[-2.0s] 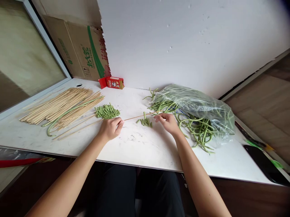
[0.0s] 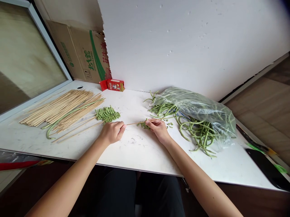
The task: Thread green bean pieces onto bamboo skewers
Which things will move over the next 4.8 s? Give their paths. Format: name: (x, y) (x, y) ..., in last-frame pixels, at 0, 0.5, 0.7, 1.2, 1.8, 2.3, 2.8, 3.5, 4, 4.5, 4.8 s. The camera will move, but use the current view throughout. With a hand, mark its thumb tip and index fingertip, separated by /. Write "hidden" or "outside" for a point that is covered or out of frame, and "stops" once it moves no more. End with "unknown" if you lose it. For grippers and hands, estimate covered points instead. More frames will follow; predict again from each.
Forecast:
short green bean piece: (147, 122) (147, 123) (147, 122) (151, 119) (152, 125) (165, 115) (164, 114) stops
right hand: (146, 121)/(146, 124) (146, 122)/(146, 123) (146, 122)/(146, 123) (152, 118)/(150, 120) (152, 126)/(153, 126) (166, 112)/(163, 113) (166, 112)/(164, 111) (165, 112)/(164, 111) (165, 112)/(164, 111) (164, 112)/(164, 111) (163, 113)/(163, 112)

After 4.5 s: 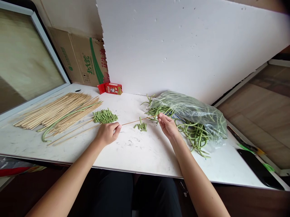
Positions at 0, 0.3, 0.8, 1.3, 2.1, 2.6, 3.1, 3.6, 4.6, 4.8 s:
short green bean piece: (159, 117) (158, 117) (157, 117) (156, 117) (149, 119) (150, 117) (150, 119) (147, 120) (143, 116) (142, 116)
right hand: (160, 115)/(160, 114) (159, 115)/(159, 114) (159, 116)/(158, 114) (158, 115)/(157, 115) (152, 118)/(151, 120) (155, 118)/(152, 117) (150, 118)/(151, 122) (148, 119)/(148, 124) (150, 119)/(148, 122) (144, 126)/(146, 124)

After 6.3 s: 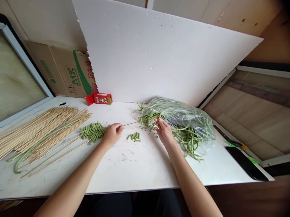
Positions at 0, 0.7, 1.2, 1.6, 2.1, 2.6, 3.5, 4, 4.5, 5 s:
short green bean piece: (158, 120) (156, 120) (156, 120) (155, 120) (154, 122) (153, 122) (152, 123) (156, 122) stops
left hand: (123, 126)/(124, 130) (124, 127)/(124, 131) (123, 127)/(123, 130) (122, 127)/(123, 130) (118, 128)/(121, 130) (116, 128)/(119, 130) (115, 128)/(118, 130) (117, 127)/(119, 129) stops
right hand: (159, 119)/(157, 118) (160, 118)/(158, 118) (159, 119)/(157, 119) (158, 119)/(157, 119) (157, 120)/(155, 120) (155, 121)/(154, 121) (154, 122)/(153, 123) (158, 119)/(155, 121) stops

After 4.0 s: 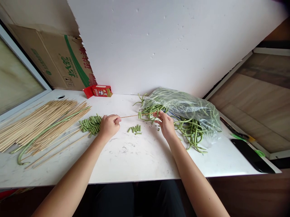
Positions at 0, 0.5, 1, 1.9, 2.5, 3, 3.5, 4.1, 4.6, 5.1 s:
short green bean piece: (158, 114) (158, 114) (157, 114) (158, 114) (158, 114) (158, 115) (157, 115) (156, 115) (156, 115) (151, 118)
right hand: (160, 111)/(157, 113) (158, 112)/(157, 113) (158, 112)/(157, 114) (158, 112)/(157, 115) (159, 112)/(157, 115) (158, 112)/(157, 113) (158, 113)/(157, 115) (157, 113)/(156, 115) (157, 114)/(155, 115) (151, 115)/(151, 122)

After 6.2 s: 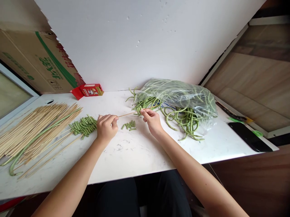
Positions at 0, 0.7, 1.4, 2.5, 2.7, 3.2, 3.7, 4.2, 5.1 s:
bamboo skewer with green bean pieces: (130, 113) (124, 108) (123, 107) (128, 111) stops
short green bean piece: (138, 112) (132, 104) (130, 102) (134, 109) stops
short green bean piece: (141, 112) (134, 103) (132, 101) (136, 108) stops
short green bean piece: (135, 124) (135, 124) (135, 123) (151, 105) (151, 105) (151, 105) (151, 106) (150, 106) (152, 105)
right hand: (141, 110)/(142, 115) (135, 115)/(135, 115) (134, 122)/(136, 123) (153, 102)/(150, 104) (153, 102)/(150, 103) (152, 102)/(149, 104) (151, 103)/(149, 106) (150, 104)/(148, 106) (152, 103)/(152, 104)

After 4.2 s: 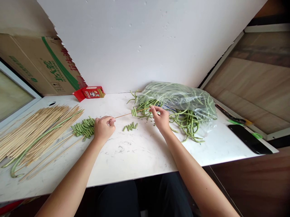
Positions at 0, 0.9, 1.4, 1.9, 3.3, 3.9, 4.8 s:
bamboo skewer with green bean pieces: (128, 114) (129, 114) (130, 114) (131, 115) (133, 115) (134, 115) (126, 109)
short green bean piece: (134, 112) (136, 111) (137, 112) (137, 113) (139, 113) (142, 113) (132, 106)
short green bean piece: (136, 112) (138, 111) (139, 111) (139, 112) (141, 112) (143, 112) (134, 105)
short green bean piece: (151, 108) (153, 107) (153, 107) (153, 108) (150, 109) (144, 112) (136, 104)
left hand: (112, 121)/(114, 122) (115, 120)/(117, 122) (116, 121)/(118, 124) (117, 122)/(119, 125) (119, 122)/(121, 124) (121, 122)/(123, 124) (113, 118)/(116, 121)
right hand: (151, 106)/(149, 108) (153, 105)/(153, 106) (152, 105)/(152, 107) (153, 106)/(152, 108) (150, 107)/(149, 110) (144, 110)/(144, 113) (138, 125)/(136, 126)

